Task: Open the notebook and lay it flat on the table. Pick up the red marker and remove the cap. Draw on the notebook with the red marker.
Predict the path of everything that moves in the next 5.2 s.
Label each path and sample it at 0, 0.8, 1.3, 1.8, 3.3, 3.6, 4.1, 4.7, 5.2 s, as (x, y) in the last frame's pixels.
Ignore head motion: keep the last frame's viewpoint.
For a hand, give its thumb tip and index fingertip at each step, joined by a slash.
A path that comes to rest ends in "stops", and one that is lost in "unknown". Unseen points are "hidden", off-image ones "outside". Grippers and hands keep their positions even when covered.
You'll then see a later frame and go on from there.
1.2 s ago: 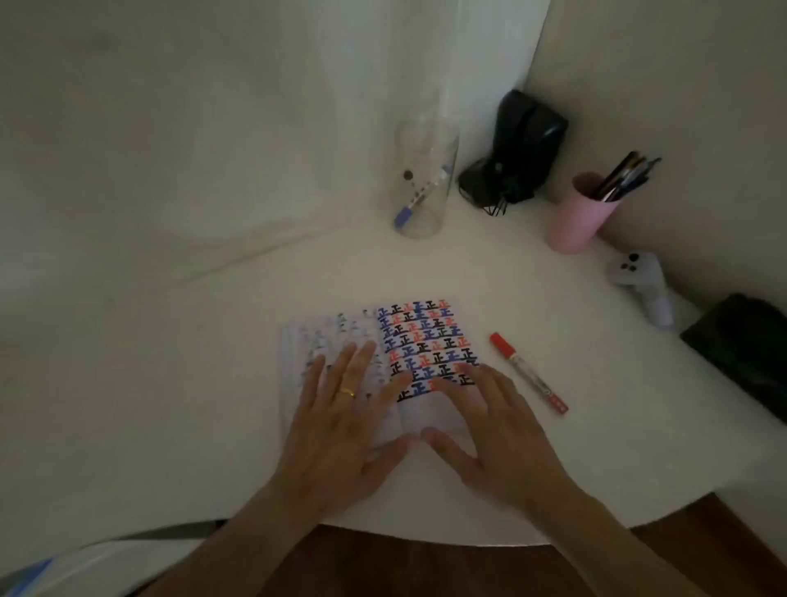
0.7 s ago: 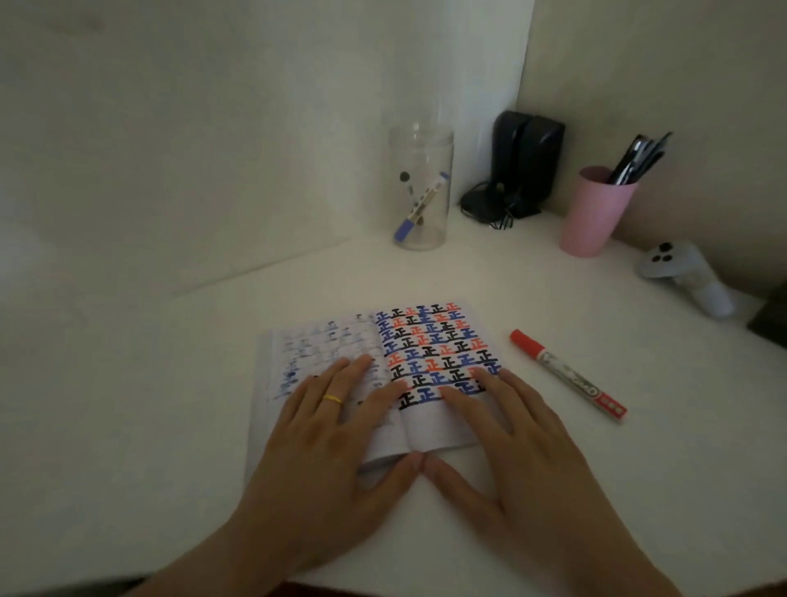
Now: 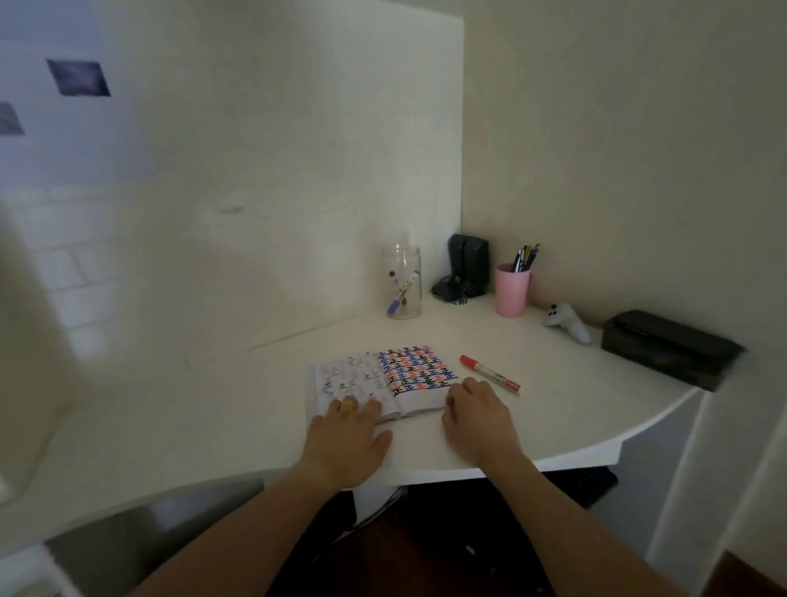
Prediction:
red marker: (494, 377) (429, 348) (424, 316) (432, 321) (490, 353) (484, 356) stops
red marker cap: (469, 362) (410, 334) (407, 346) hidden (404, 364) stops
left hand: (388, 427)/(374, 407) (411, 344)/(408, 318) (415, 342)/(402, 347) (415, 327)/(405, 348) (409, 361)/(405, 357) (410, 364)/(404, 358) (410, 364)/(403, 362) stops
right hand: (451, 405)/(454, 407) (419, 341)/(415, 338) (419, 328)/(411, 326) (424, 318)/(419, 338) (466, 364)/(464, 364) (461, 369)/(459, 369) stops

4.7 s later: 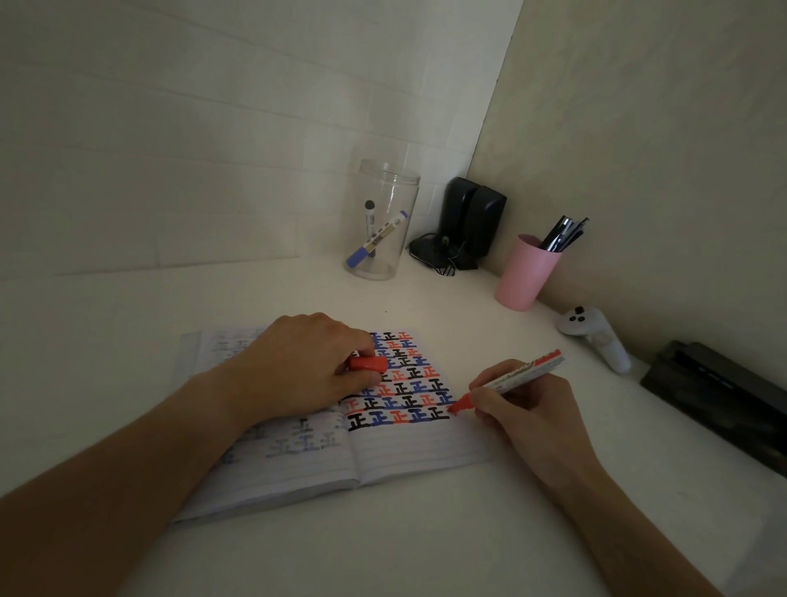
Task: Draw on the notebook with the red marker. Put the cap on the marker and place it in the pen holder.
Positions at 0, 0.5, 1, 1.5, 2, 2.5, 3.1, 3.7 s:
red marker: (512, 380) (511, 381) (531, 365) (441, 299) (422, 317) (421, 295) (408, 303) (398, 153)
red marker cap: (368, 363) (368, 363) (370, 362) (355, 327) (367, 333) (383, 324) (367, 327) (382, 182)
left hand: (387, 372)/(367, 364) (386, 372)/(365, 364) (385, 372)/(372, 360) (368, 333)/(347, 337) (377, 341)/(367, 337) (387, 331)/(368, 350) (377, 325)/(352, 345) (313, 281)/(292, 289)
right hand: (474, 394)/(471, 395) (476, 398)/(474, 400) (489, 375)/(490, 374) (434, 293)/(418, 293) (409, 313)/(395, 314) (409, 295)/(449, 269) (415, 300)/(436, 282) (412, 141)/(411, 125)

